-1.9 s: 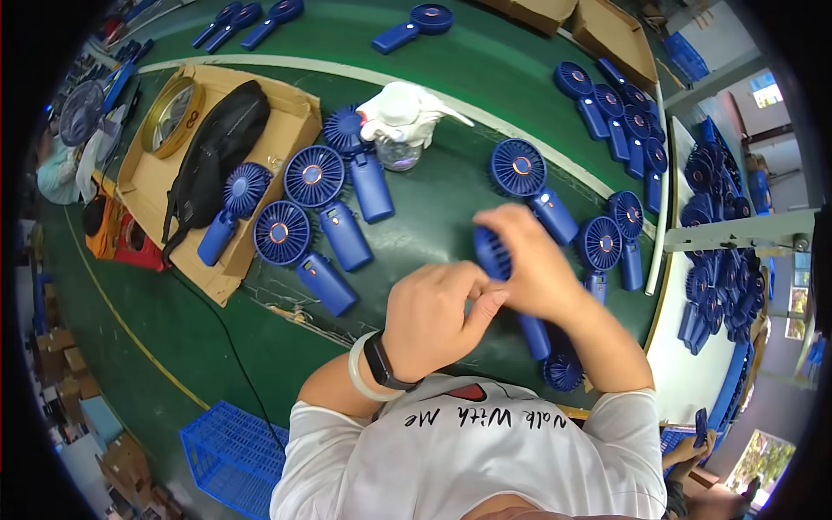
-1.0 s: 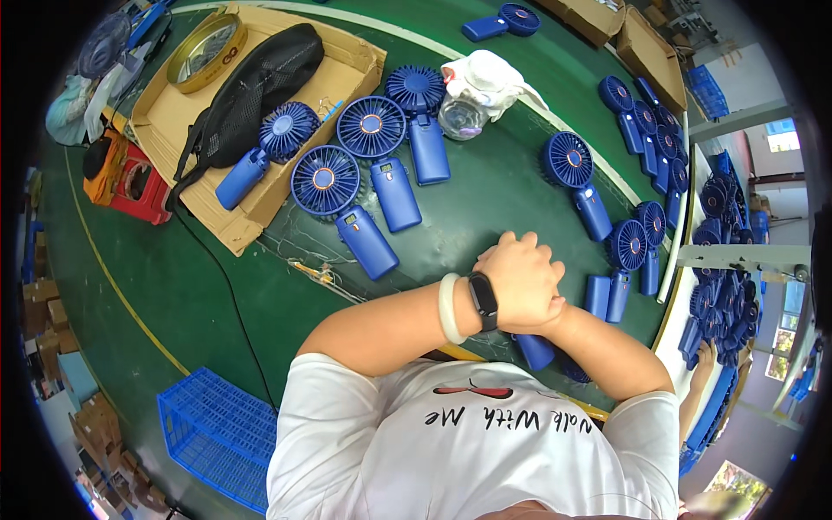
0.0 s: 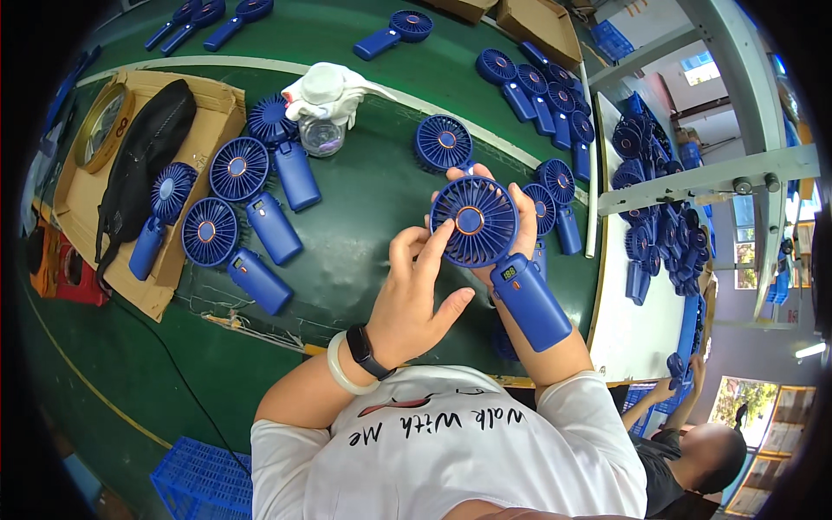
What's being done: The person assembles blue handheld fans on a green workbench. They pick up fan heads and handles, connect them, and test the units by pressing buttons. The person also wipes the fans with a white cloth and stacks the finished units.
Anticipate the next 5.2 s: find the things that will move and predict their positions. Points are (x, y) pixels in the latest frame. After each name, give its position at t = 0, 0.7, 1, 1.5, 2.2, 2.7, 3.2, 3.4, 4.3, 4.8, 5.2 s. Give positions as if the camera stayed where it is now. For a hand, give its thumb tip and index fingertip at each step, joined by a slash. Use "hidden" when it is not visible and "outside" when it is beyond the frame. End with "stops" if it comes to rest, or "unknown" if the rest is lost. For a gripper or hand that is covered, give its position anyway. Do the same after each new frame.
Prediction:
blue handheld fan: (497, 257) (401, 244) (388, 299) (395, 311) (420, 167) (458, 86) (457, 81) (458, 82) (490, 108) (469, 115) (477, 123)
blue handheld fan: (446, 148) (446, 148) (446, 148) (446, 148) (455, 167) (448, 210) (444, 199) (507, 137) (554, 120) (546, 127) (537, 131)
left hand: (466, 292)/(446, 224) (404, 264)/(417, 219) (379, 330)/(374, 277) (388, 334)/(382, 284) (433, 210)/(426, 178) (474, 126)/(461, 92) (478, 121)/(462, 91) (476, 122)/(464, 94) (499, 138)/(490, 119) (491, 182)/(481, 151) (507, 190)/(499, 149)
right hand: (517, 182)/(475, 166) (472, 191)/(444, 178) (426, 325)/(410, 299) (414, 314)/(397, 291) (469, 198)/(483, 161) (482, 253)/(487, 216) (464, 223)/(468, 185) (526, 158)/(506, 144) (582, 148)/(554, 127) (554, 148)/(547, 131) (539, 152)/(536, 132)

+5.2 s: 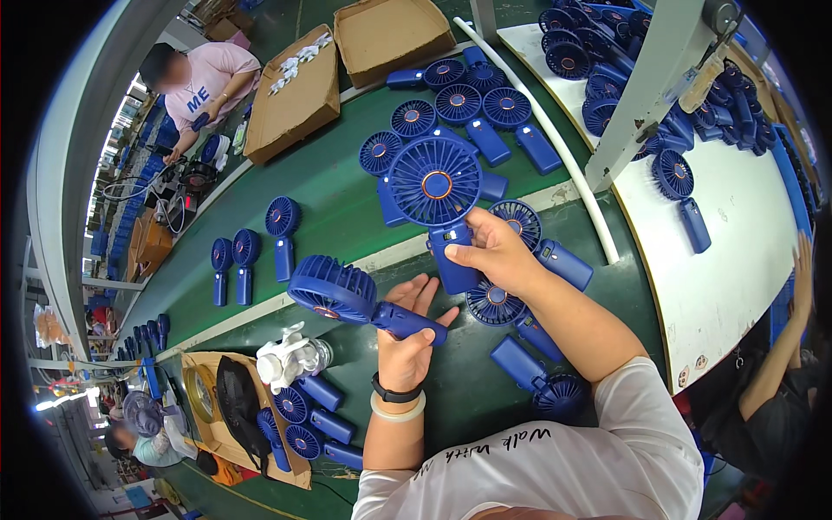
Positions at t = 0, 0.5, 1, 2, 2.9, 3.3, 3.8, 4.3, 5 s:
blue handheld fan: (364, 303) (544, 280) (711, 258) hidden hidden hidden hidden hidden hidden
blue handheld fan: (442, 208) (529, 214) (710, 242) hidden hidden hidden hidden hidden hidden
blue handheld fan: (385, 172) (385, 172) (383, 182) (354, 283) (334, 316) (335, 317) (352, 303) (528, 259) (686, 246)
blue handheld fan: (490, 185) (490, 185) (490, 185) (490, 185) (457, 186) (445, 242) (461, 223) (489, 211) (695, 218)
blue handheld fan: (282, 234) (282, 234) (282, 234) (282, 234) (282, 234) (282, 234) (282, 234) (282, 234) (353, 229)
left hand: (435, 332)/(411, 285) (517, 329)/(510, 271) (387, 212)/(389, 198) (395, 307)/(373, 273) (380, 342)/(349, 301) (371, 333)/(353, 308) (424, 346)/(389, 313) (508, 346)/(487, 275) (364, 270)/(396, 246)
right hand: (447, 250)/(437, 218) (512, 323)/(505, 269) (713, 243)/(703, 236) (528, 225)/(517, 205) (501, 213)/(463, 213) (471, 296)/(447, 249) (464, 266)/(454, 234) (501, 316)/(486, 267) (684, 225)/(678, 218)

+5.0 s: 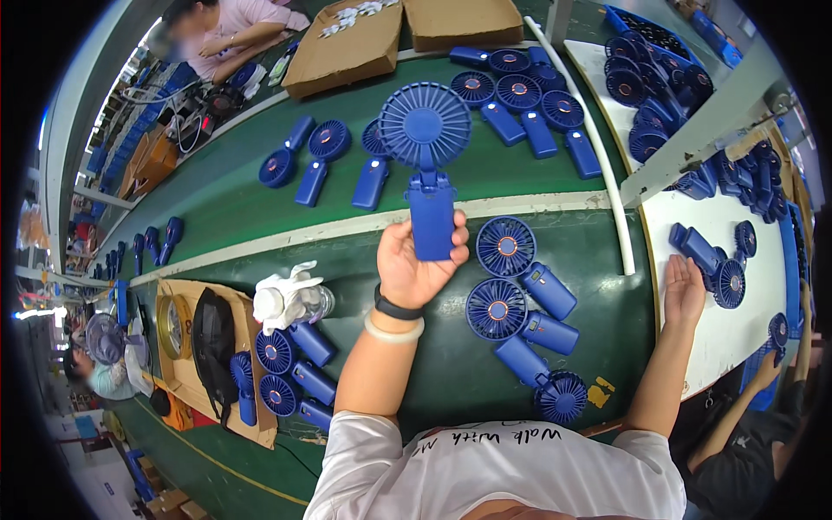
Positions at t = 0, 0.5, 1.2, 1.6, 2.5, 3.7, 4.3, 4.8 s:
blue handheld fan: (428, 162) (410, 229) (414, 226) (423, 230) (386, 247) (390, 242) (389, 240) (381, 254)
blue handheld fan: (486, 104) (486, 104) (469, 104) (471, 146) (466, 182) (422, 212) (418, 210) (407, 222)
blue handheld fan: (373, 166) (373, 166) (373, 166) (373, 166) (373, 166) (491, 129) (490, 159) (482, 179)
left hand: (406, 216)/(445, 200) (447, 260)/(426, 238) (441, 256)/(431, 230) (445, 257)/(437, 231) (449, 272)/(435, 254) (430, 289)/(424, 230) (437, 279)/(420, 227) (435, 299)/(430, 234)
right hand: (691, 259)/(686, 252) (588, 229)/(587, 210) (485, 131)/(497, 111) (533, 165)/(482, 165) (470, 218)/(465, 196) (504, 161)/(512, 143) (521, 185)/(492, 172) (478, 219)/(471, 190)

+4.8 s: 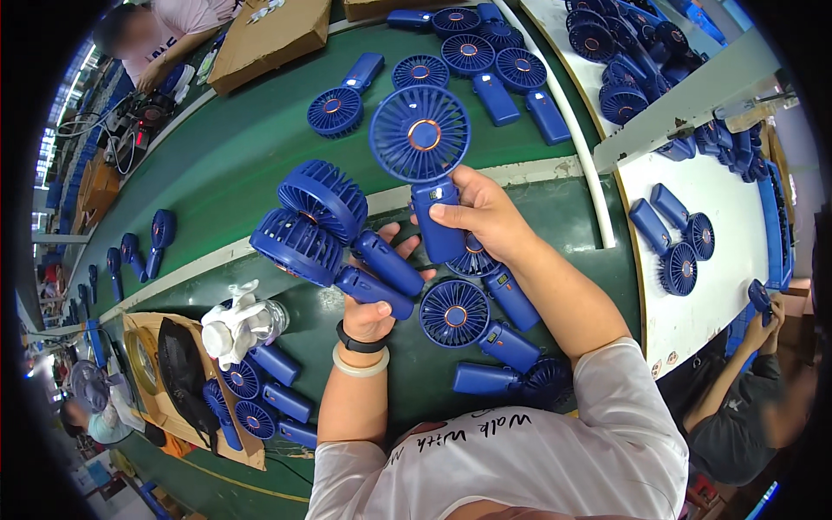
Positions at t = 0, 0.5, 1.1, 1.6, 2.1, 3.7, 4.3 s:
blue handheld fan: (325, 263) (333, 261) (326, 269) (316, 269) (310, 274) (696, 216) (696, 216)
blue handheld fan: (347, 224) (355, 223) (351, 230) (343, 234) (344, 229) (680, 171) (680, 171)
blue handheld fan: (428, 166) (431, 163) (375, 186) (369, 190) (369, 179) hidden hidden
blue handheld fan: (420, 75) (420, 75) (420, 75) (420, 75) (420, 75) (348, 250) (352, 228)
left hand: (392, 308)/(377, 231) (399, 307)/(376, 217) (374, 320)/(383, 230) (354, 325)/(374, 239) (415, 341)/(397, 243) (361, 306)/(398, 246) (393, 248)/(378, 216)
right hand: (431, 209)/(420, 174) (432, 208)/(422, 174) (406, 260)/(402, 186) (409, 258)/(409, 236) (453, 307)/(435, 228) (695, 219)/(689, 211) (529, 148)/(521, 134)

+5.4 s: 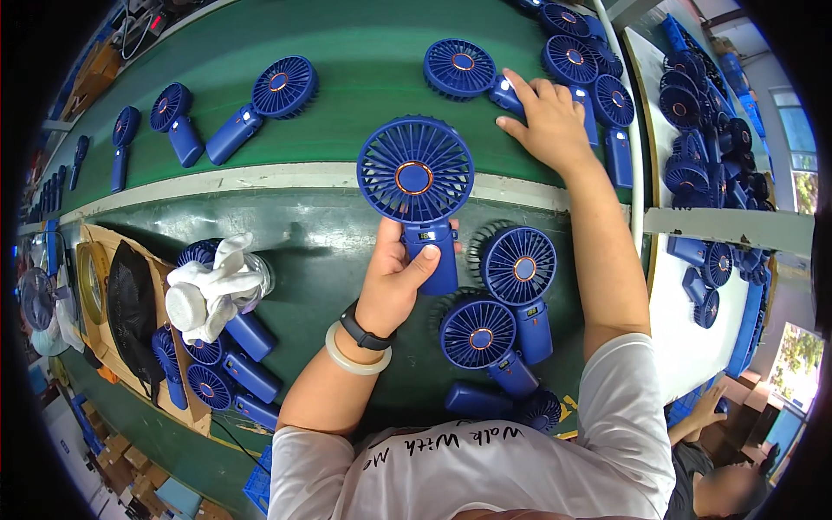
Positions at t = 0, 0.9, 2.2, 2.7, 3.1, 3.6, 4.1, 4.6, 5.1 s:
blue handheld fan: (421, 200) (434, 198) (387, 215) (368, 226) (370, 234) (375, 231) stops
blue handheld fan: (477, 77) (557, 168) (442, 211) (430, 207) (426, 208) (430, 208) (436, 210) (446, 208) (443, 206)
blue handheld fan: (575, 75) (575, 75) (575, 75) (573, 72) (574, 148) (566, 156) (568, 167) (553, 180) (562, 178)
left hand: (441, 246)/(426, 200) (468, 273)/(437, 207) (418, 310)/(441, 207) (426, 314)/(440, 210) (429, 308)/(438, 215) (430, 307)/(440, 219) (440, 303)/(442, 208) (434, 303)/(432, 209) (433, 303)/(433, 208)
right hand: (507, 124)/(511, 76) (597, 200)/(520, 172) (476, 267)/(480, 204) (553, 109)/(578, 97) (610, 234)/(544, 173) (543, 228)/(529, 155) (549, 203)/(535, 168) (516, 217)/(515, 179) (519, 209)/(519, 168)

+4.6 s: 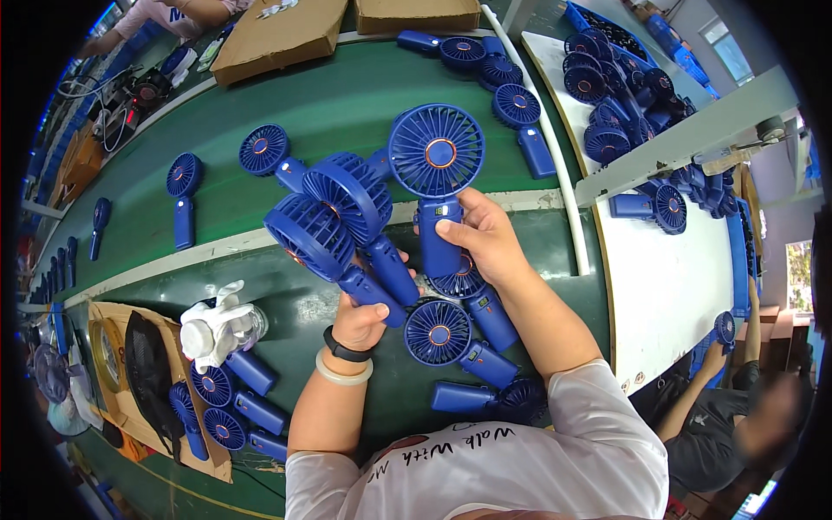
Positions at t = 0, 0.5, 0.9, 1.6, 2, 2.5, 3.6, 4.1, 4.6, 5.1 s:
blue handheld fan: (333, 257) (331, 256) (345, 279) (614, 286) (651, 307) (654, 280) stops
blue handheld fan: (364, 224) (361, 222) (374, 235) (651, 298) (649, 281) (669, 272) (674, 278) stops
blue handheld fan: (438, 182) (444, 178) (394, 178) (707, 349) (662, 300) (686, 281) (693, 286) (693, 286) hidden hidden
blue handheld fan: (273, 156) (273, 156) (273, 156) (325, 136) (336, 161) (324, 242) (364, 232) (352, 240) (370, 238) (363, 241)
blue handheld fan: (380, 162) (380, 162) (380, 162) (380, 162) (380, 162) (380, 162) (414, 137) (463, 177) (442, 230) (427, 249)
left hand: (389, 309)/(376, 238) (388, 308)/(377, 238) (425, 321)/(400, 241) (347, 188)/(337, 168) (306, 201)/(321, 197) (383, 292)/(358, 255) (351, 282)/(370, 250) (365, 280)/(376, 245) (338, 281)/(379, 255) (345, 283)/(388, 262)
right hand: (437, 224)/(431, 196) (439, 218)/(433, 188) (412, 326)/(416, 207) (652, 316)/(596, 277) (608, 333)/(596, 282) (650, 294)/(672, 282) (433, 165)/(444, 140) (478, 195)/(479, 167) (475, 234)/(460, 204) (497, 215)/(451, 202)

